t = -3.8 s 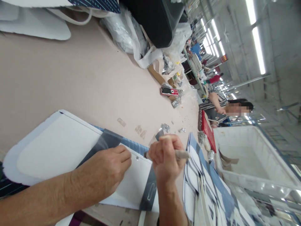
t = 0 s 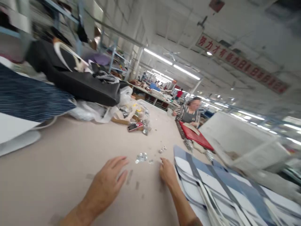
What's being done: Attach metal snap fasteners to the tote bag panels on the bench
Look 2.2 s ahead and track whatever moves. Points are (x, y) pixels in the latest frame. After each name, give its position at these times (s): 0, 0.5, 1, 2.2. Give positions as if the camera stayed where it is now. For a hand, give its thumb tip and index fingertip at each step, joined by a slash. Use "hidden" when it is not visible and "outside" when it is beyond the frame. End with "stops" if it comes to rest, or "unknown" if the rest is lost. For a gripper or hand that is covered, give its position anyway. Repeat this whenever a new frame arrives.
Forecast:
bunch of metal snap fasteners: (162, 149) (164, 148) (165, 140) (130, 159)
left hand: (125, 172)/(130, 163) (129, 155)/(130, 156) (133, 155)/(132, 154) (136, 160)/(136, 164)
right hand: (164, 166)/(160, 160) (158, 152)/(158, 150) (165, 135)/(165, 141) (140, 154)/(139, 153)

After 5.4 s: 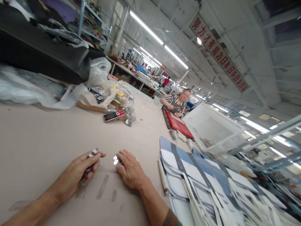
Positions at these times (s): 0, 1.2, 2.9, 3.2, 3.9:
bunch of metal snap fasteners: (89, 162) hidden (109, 171) (104, 168) (93, 159)
short stack of metal snaps: hidden hidden hidden (125, 151) (126, 130)

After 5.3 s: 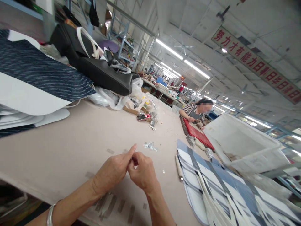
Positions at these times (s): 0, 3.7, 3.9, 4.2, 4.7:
navy and white tote bag panel: (35, 85) hidden (103, 194) (103, 197) (102, 193)

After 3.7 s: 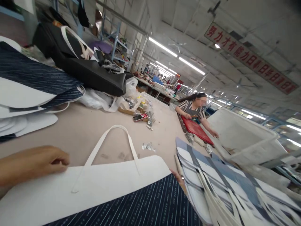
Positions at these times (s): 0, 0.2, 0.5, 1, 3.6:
navy and white tote bag panel: hidden (95, 207) (96, 209) (95, 204) (107, 185)

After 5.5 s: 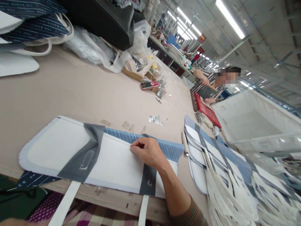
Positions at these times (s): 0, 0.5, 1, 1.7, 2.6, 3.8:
cream-handled hand tool: (185, 144) (190, 136) (197, 142) (155, 148) (153, 146) (137, 136)
right hand: (134, 148)/(131, 149) (178, 138)/(175, 137) (194, 140)/(194, 139) (169, 136)/(166, 139) (163, 134)/(161, 132) (130, 131)/(123, 132)

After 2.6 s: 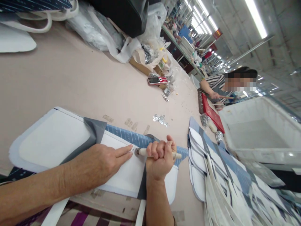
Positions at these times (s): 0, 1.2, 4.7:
cream-handled hand tool: (158, 154) (144, 145) hidden
left hand: (117, 157)/(131, 154) (118, 158)/(130, 156) (137, 149)/(140, 125)
right hand: (169, 139)/(167, 137) (134, 134)/(126, 134) (202, 155)/(203, 149)

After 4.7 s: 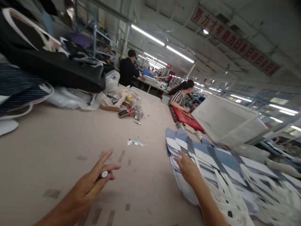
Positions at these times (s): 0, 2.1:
navy and white tote bag panel: (19, 90) outside
left hand: (105, 172)/(108, 152) outside

